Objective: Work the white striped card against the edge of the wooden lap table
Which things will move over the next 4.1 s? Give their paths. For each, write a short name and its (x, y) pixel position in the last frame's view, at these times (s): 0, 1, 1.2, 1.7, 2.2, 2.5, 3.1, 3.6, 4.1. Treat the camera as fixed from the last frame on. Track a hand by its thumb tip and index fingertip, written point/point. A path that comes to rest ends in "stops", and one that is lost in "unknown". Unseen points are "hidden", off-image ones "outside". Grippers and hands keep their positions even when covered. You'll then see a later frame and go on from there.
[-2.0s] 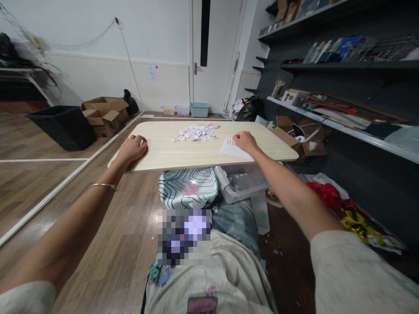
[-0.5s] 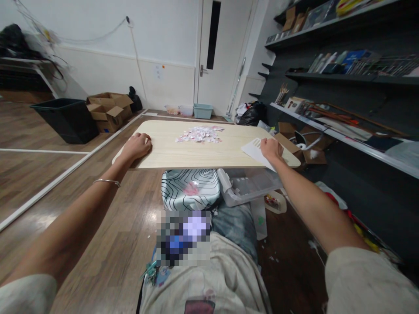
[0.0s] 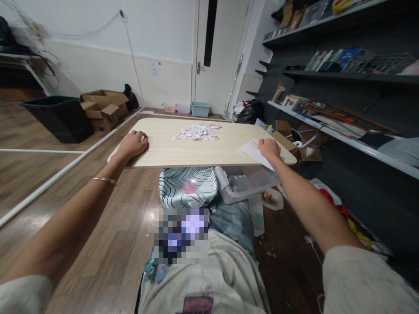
white striped card: (256, 152) (252, 152) (250, 151) (249, 151) (236, 142) (222, 136) (213, 142) (209, 149) (212, 147)
right hand: (262, 140)/(262, 145) (259, 139)/(259, 144) (257, 138)/(257, 143) (256, 138)/(256, 143) (244, 126)/(243, 131) (227, 115)/(227, 121) (213, 123)/(215, 130) (207, 128)/(209, 135) (215, 130)/(215, 133)

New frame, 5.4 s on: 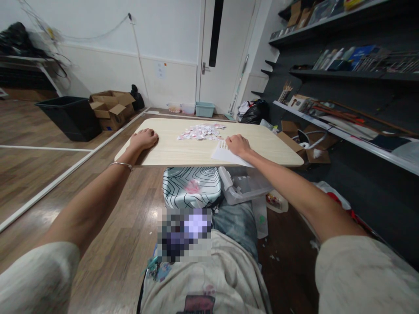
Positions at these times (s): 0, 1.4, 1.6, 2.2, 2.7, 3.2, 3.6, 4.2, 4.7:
white striped card: (227, 153) (250, 150) stops
right hand: (228, 138)/(228, 141) (258, 139)/(259, 142) stops

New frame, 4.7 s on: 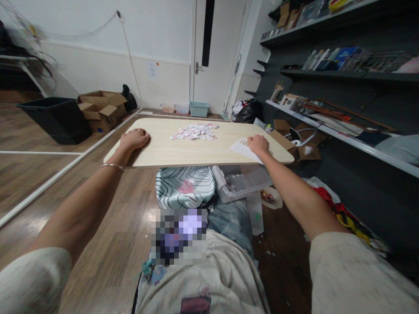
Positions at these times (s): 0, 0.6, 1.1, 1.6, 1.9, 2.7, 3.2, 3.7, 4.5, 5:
white striped card: (244, 149) (245, 149) (244, 149) (245, 149) (245, 150) (244, 149) (245, 149) (245, 150) (238, 149) (232, 136)
left hand: (154, 137)/(149, 137) (154, 136)/(149, 136) (149, 136)/(147, 136) (148, 136)/(147, 137) (148, 134)/(148, 134) (163, 131)/(151, 131) (157, 134)/(149, 132) (161, 137)/(155, 131) (157, 136)/(155, 133) (156, 134)/(154, 131)
right hand: (251, 138)/(252, 141) (251, 137)/(252, 141) (251, 138)/(252, 141) (251, 138)/(252, 141) (251, 138)/(252, 141) (251, 138)/(252, 141) (251, 138)/(252, 141) (251, 138)/(252, 141) (244, 136)/(244, 139) (237, 118)/(237, 122)

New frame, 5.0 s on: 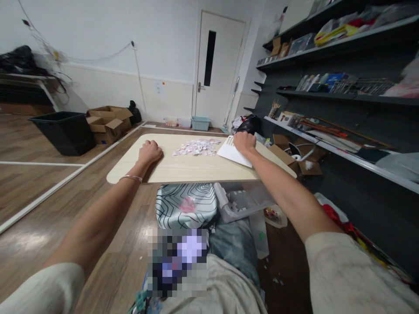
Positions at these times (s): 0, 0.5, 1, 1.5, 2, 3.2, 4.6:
white striped card: (233, 152) (235, 162) (243, 164) (257, 167) (256, 167) (255, 166) (236, 166)
left hand: (159, 149)/(157, 146) (160, 149)/(157, 145) (161, 151)/(158, 144) (163, 146)/(159, 142) (163, 149)/(159, 145) (164, 154)/(160, 146) (166, 147)/(165, 151)
right hand: (238, 135)/(237, 139) (237, 145)/(239, 150) (247, 151)/(249, 155) (261, 156)/(262, 160) (262, 156)/(262, 159) (261, 156)/(262, 159) (242, 154)/(241, 156)

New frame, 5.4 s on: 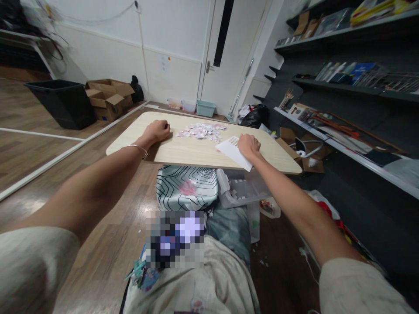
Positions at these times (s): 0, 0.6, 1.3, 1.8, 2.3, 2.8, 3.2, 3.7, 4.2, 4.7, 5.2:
white striped card: (233, 151) (220, 151) (250, 156) (247, 155) (247, 155) (247, 155) (243, 158) (224, 149) (229, 150) (230, 147) (226, 151)
left hand: (169, 128)/(168, 131) (168, 126)/(168, 130) (169, 127)/(167, 130) (170, 129)/(168, 131) (169, 131)/(167, 129) (169, 135)/(167, 128) stops
right hand: (242, 136)/(240, 141) (226, 137)/(227, 142) (250, 144)/(252, 151) (251, 143)/(252, 149) (251, 143)/(252, 149) (251, 143)/(252, 148) (245, 143)/(246, 148) (226, 128)/(230, 133) stops

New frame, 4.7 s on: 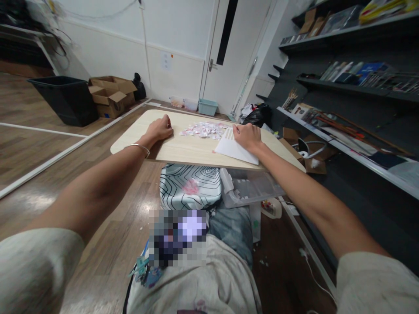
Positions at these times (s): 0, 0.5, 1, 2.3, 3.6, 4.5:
white striped card: (234, 147) (229, 150) (211, 155) (238, 152) (232, 152) (225, 150)
right hand: (232, 126)/(235, 131) (229, 127)/(234, 133) (205, 132)/(210, 138) (243, 139)/(243, 143) (241, 139)/(239, 143) (229, 131)/(229, 135)

